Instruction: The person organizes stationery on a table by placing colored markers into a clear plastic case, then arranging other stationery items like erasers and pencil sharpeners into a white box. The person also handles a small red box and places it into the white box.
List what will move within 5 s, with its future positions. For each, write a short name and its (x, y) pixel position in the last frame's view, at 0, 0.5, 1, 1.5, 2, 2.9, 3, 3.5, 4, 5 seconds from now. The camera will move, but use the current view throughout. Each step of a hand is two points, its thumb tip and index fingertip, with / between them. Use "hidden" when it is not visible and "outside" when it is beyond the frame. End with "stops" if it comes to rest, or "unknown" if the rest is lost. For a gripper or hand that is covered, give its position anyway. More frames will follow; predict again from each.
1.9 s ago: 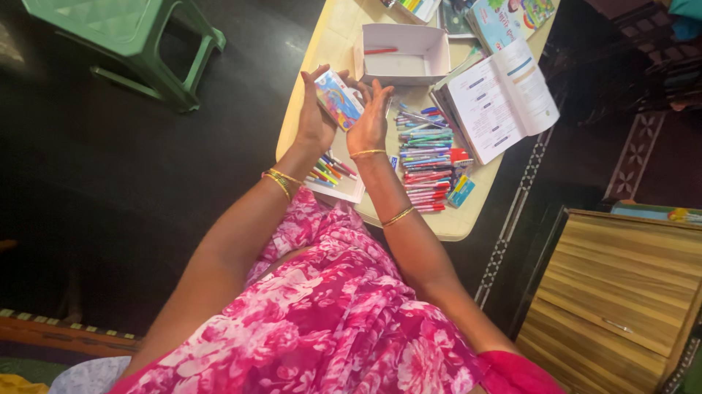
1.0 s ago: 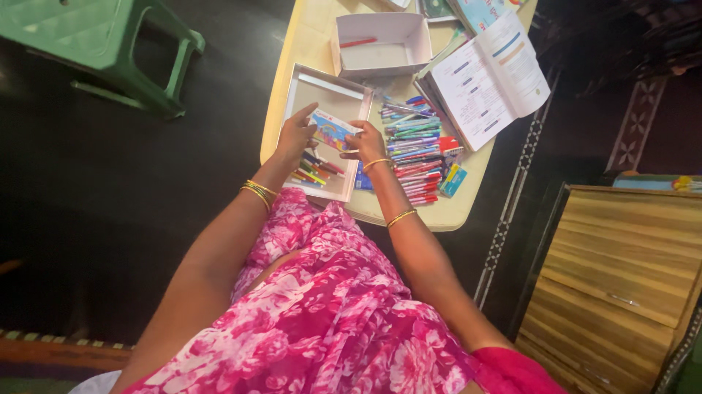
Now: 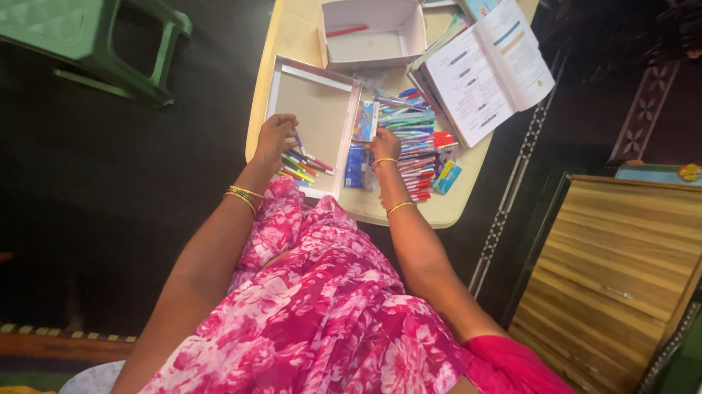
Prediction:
blue stationery packet: (359, 169) (365, 164) (369, 163) (351, 156) stops
clear plastic marker case: hidden hidden hidden hidden hidden (373, 71) (374, 72) (334, 86) (275, 100) (245, 109)
left hand: (290, 123)/(294, 118) (305, 133)/(311, 128) (296, 131)/(302, 127) (304, 131)/(311, 129) (304, 117)/(311, 114) (304, 114)/(311, 113) (304, 113)/(312, 112) (284, 85)/(299, 87) (265, 107)/(267, 99) (240, 106)/(245, 108)
right hand: (372, 135)/(371, 127) (374, 161)/(388, 157) (372, 165)/(389, 155) (372, 119)/(372, 114) (377, 87)/(378, 68) (381, 77)/(379, 75) (380, 75)/(379, 73) (366, 87)/(357, 80) (300, 88)/(297, 81) (296, 103)/(294, 99)

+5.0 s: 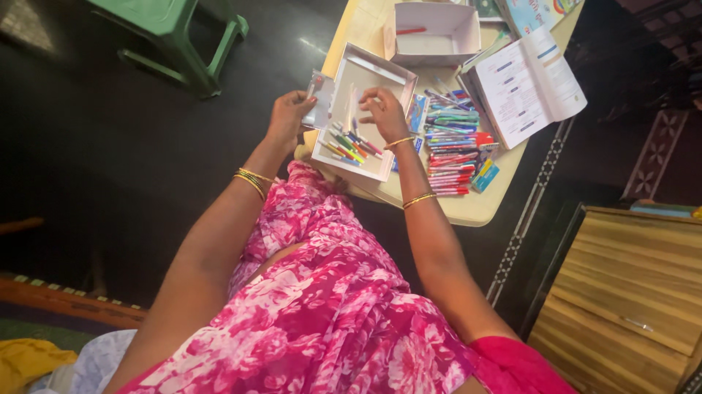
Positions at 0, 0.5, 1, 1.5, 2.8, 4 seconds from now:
clear plastic marker case: (318, 101) (333, 115) (342, 144) (337, 146) (341, 112) (325, 109)
left hand: (315, 98)/(318, 100) (329, 114)/(330, 113) (334, 108)/(351, 120) (336, 124)/(353, 123) (331, 117)/(317, 75) (310, 104)/(320, 97)
right hand: (365, 100)/(364, 96) (363, 125)/(366, 93) (375, 137)/(359, 129) (362, 131)/(352, 120) (360, 106)/(359, 96) (363, 152)/(365, 145)

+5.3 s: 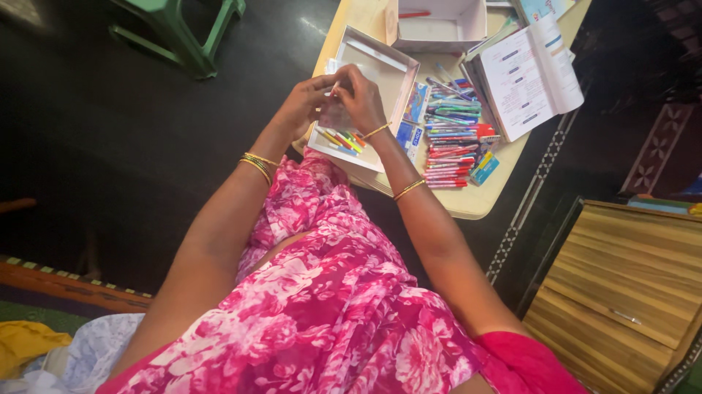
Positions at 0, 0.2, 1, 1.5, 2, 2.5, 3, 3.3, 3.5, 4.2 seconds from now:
brown marker: hidden hidden hidden hidden (365, 133) (368, 130) (358, 73) (338, 98) (337, 103) (335, 104)
left hand: (330, 98)/(341, 78) (334, 105)/(346, 79) (334, 114)/(348, 74) (337, 114)/(351, 73) (321, 113)/(331, 73) (321, 114)/(330, 70) (323, 115)/(334, 73) (327, 119)/(342, 79) stops
right hand: (335, 88)/(339, 79) (336, 89)/(336, 82) (338, 87)/(341, 81) (339, 86)/(338, 79) (382, 115)/(376, 114) (378, 135)/(382, 132) (378, 68)/(376, 64) (350, 83)/(346, 79) (347, 85)/(344, 80) (342, 88)/(341, 84)

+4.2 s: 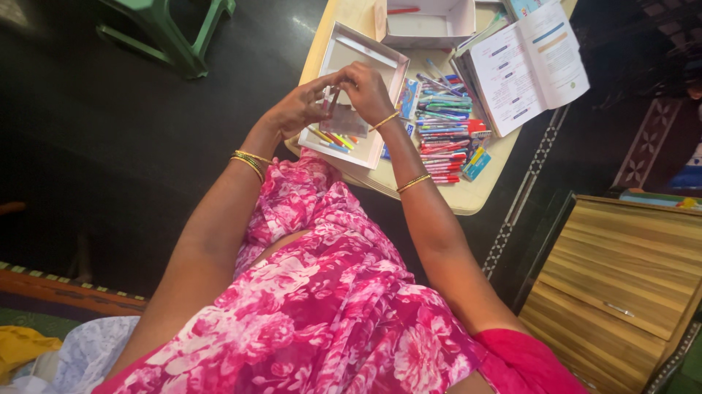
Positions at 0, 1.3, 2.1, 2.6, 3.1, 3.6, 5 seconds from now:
clear plastic marker case: (341, 109) (331, 93) (331, 86) (330, 85) (336, 94) (331, 96) (320, 81)
pink marker: hidden (309, 92) (308, 86) (306, 85) (315, 86) hidden (295, 81)
brown marker: (333, 101) (313, 92) (313, 87) (311, 85) (318, 87) hidden (299, 81)
purple marker: hidden (384, 86) (383, 85) (379, 84) (337, 76) (325, 79) (304, 82)
left hand: (330, 115)/(342, 77) (314, 111)/(322, 66) (315, 106)/(320, 62) (313, 103)/(320, 59) (317, 107)/(328, 61) (321, 104)/(328, 57) (307, 95)/(303, 55)
right hand: (340, 85)/(339, 81) (389, 101)/(385, 87) (379, 105)/(380, 93) (379, 94)/(385, 83) (346, 63)/(343, 63) (331, 72)/(323, 47) (374, 80)/(372, 74)

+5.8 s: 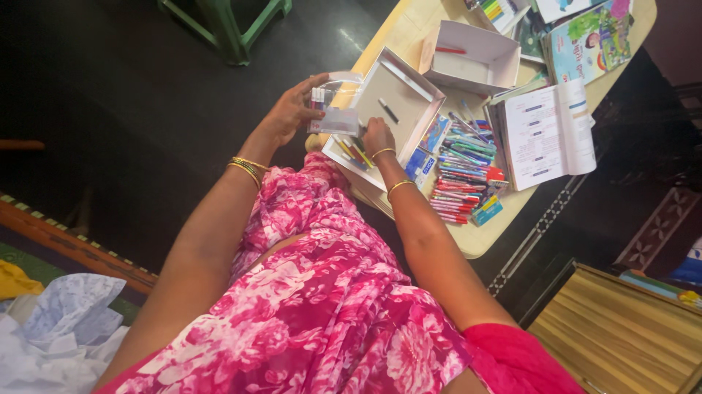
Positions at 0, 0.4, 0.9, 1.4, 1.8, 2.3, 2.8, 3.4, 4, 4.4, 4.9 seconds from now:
clear plastic marker case: (335, 105) (344, 109) (341, 107) (344, 113) (344, 113) (354, 122) (353, 121) (354, 119) (342, 106) stops
purple marker: (321, 102) (330, 106) (328, 104) (329, 109) (330, 110) (343, 115) (345, 113) (343, 111) (327, 104) stops
dark blue marker: (376, 116) (382, 100) (384, 145) (383, 154) (382, 164) stops
orange-red marker: (366, 154) (366, 154) (366, 154) (359, 152) (381, 124) (360, 103) (350, 112) (349, 112) (332, 106) stops
dark green marker: (358, 150) (358, 150) (358, 150) (358, 150) (358, 150) hidden hidden hidden (372, 134) (376, 127) (382, 118)
left hand: (322, 118)/(328, 78) (331, 121)/(337, 81) (329, 118)/(336, 81) (330, 123)/(338, 84) (329, 123)/(338, 86) (342, 129)/(355, 90) (341, 127)/(354, 88) (346, 123)/(353, 87) (332, 117)/(335, 80) stops
right hand: (368, 134)/(370, 126) (381, 97)/(395, 71) (383, 144)/(385, 136) (364, 150)/(366, 140) (386, 114)/(390, 105) (368, 86)/(372, 76) (356, 99)/(357, 94) (358, 100)/(358, 94) (378, 136)/(377, 128) (370, 129)/(367, 119) (382, 106)/(387, 98)

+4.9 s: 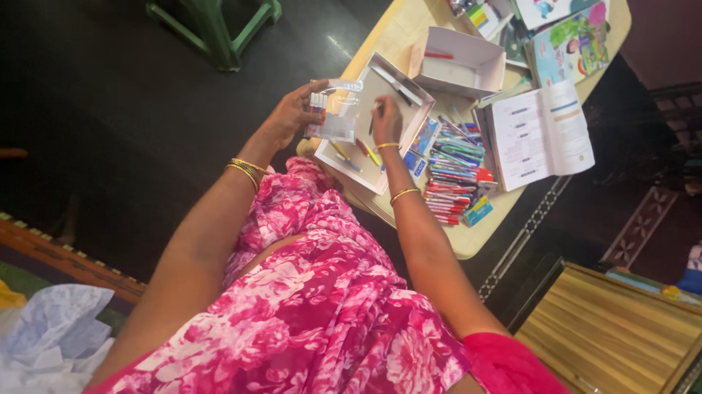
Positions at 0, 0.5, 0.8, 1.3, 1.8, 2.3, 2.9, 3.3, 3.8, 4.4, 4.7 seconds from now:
dark green marker: (373, 120) (353, 95) (341, 112) (339, 115) (333, 114) (323, 110) (323, 109) (330, 111) (330, 109) (333, 110) (328, 103)
lime yellow marker: (373, 156) (373, 156) (373, 156) (373, 156) (373, 156) (359, 143) (371, 112) (333, 94) (314, 113) (321, 113) (316, 106)
left hand: (322, 122)/(328, 84) (332, 125)/(342, 89) (332, 123)/(340, 86) (334, 122)/(340, 87) (331, 124)/(335, 86) (320, 119)/(314, 70) (320, 118)/(313, 75) (327, 117)/(334, 90) (328, 118)/(336, 93) (332, 115)/(336, 97) (328, 112)/(333, 87)
right hand: (373, 110)/(378, 101) (367, 77)/(367, 70) (349, 94)/(348, 88) (341, 102)/(344, 96) (377, 106)/(379, 96) (358, 146)/(368, 144) (377, 106)/(388, 92) (357, 77)/(364, 63) (341, 95)/(341, 86) (340, 100)/(345, 98) (366, 88)/(372, 87)

